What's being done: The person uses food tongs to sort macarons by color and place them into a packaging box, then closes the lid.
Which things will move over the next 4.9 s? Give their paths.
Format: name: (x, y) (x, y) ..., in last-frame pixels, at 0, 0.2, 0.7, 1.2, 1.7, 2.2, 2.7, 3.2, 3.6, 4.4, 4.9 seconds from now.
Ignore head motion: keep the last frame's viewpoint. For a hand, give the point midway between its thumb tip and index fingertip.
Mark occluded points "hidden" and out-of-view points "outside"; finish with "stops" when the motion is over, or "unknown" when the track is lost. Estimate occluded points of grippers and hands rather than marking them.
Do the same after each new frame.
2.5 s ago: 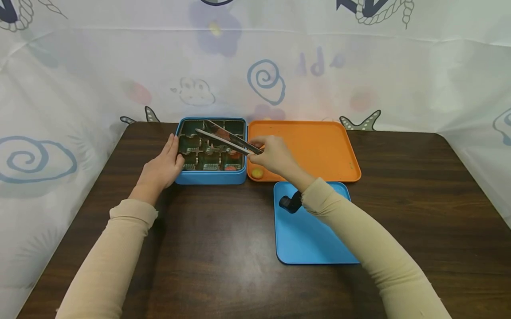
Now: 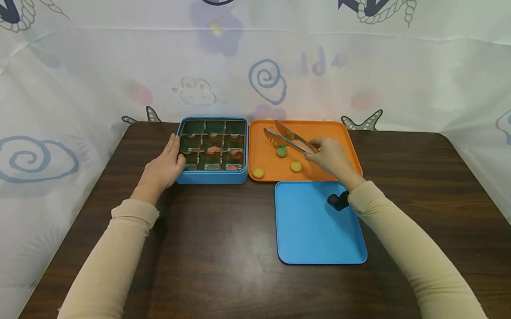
metal food tongs: (297, 144) (297, 143) (297, 144) (297, 142) (289, 136) (270, 139) (246, 151) (231, 160) (230, 160) (271, 141) (303, 151)
right hand: (300, 149) (299, 149) (300, 151) (301, 149) (293, 145) (277, 149) (256, 160) (243, 167) (242, 167) (280, 151) (310, 159)

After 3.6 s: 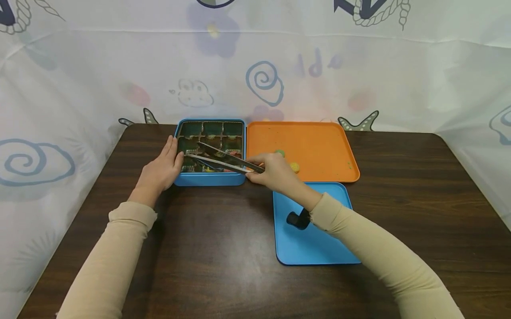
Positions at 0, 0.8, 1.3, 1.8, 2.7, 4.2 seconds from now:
metal food tongs: (228, 161) (268, 142) (300, 152) (313, 161) (319, 164) (287, 128)
right hand: (240, 168) (278, 152) (308, 160) (322, 167) (329, 172) (295, 140)

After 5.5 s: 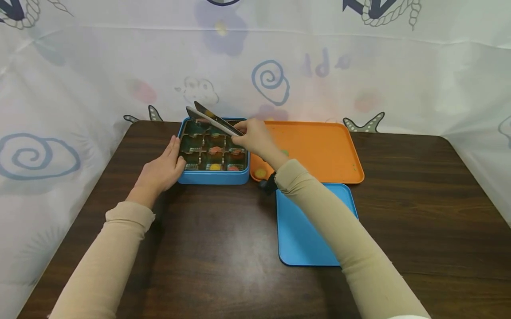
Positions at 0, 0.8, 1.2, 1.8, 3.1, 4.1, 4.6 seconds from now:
metal food tongs: (221, 124) (228, 122) (246, 126) (287, 142) (309, 154) (310, 141) (282, 131)
right hand: (227, 133) (232, 132) (251, 135) (294, 154) (314, 162) (313, 151) (288, 146)

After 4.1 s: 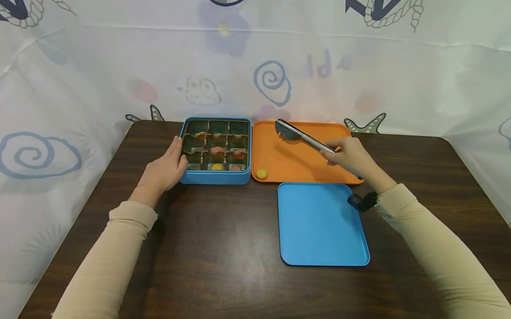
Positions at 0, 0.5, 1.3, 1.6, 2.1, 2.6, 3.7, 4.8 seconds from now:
metal food tongs: (311, 141) (284, 132) (231, 132) (221, 136) (215, 138) (235, 134) (292, 158) (291, 170)
right hand: (314, 151) (290, 146) (239, 144) (229, 145) (223, 147) (242, 145) (301, 163) (298, 173)

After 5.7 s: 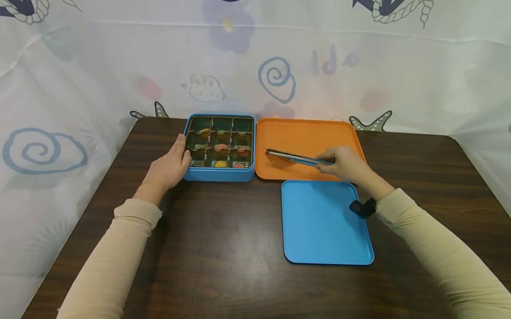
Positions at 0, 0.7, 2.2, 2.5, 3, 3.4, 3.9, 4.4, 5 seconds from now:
metal food tongs: (303, 159) (296, 140) (220, 150) (220, 150) (222, 147) (237, 136) (284, 126) (346, 122) (403, 144)
left hand: (181, 142) (182, 144) (186, 152) stops
right hand: (310, 165) (303, 148) (229, 155) (227, 155) (231, 153) (247, 146) (287, 136) (348, 133) (401, 151)

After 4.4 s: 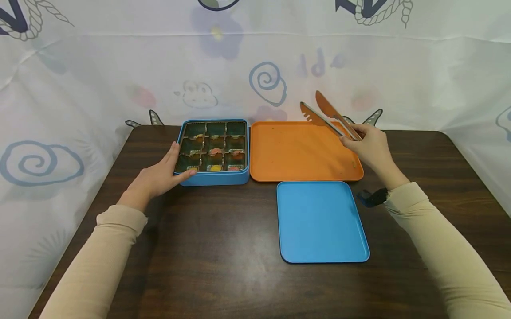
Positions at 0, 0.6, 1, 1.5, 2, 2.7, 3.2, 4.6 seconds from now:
metal food tongs: (335, 122) (393, 142) (402, 146) (401, 151) (403, 156) (404, 158) stops
left hand: (181, 157) (181, 157) (181, 157) (181, 157) (180, 157) (181, 157) (195, 149) (265, 225)
right hand: (338, 133) (391, 149) (403, 154) (403, 158) (404, 161) (406, 160) (374, 165) (351, 221)

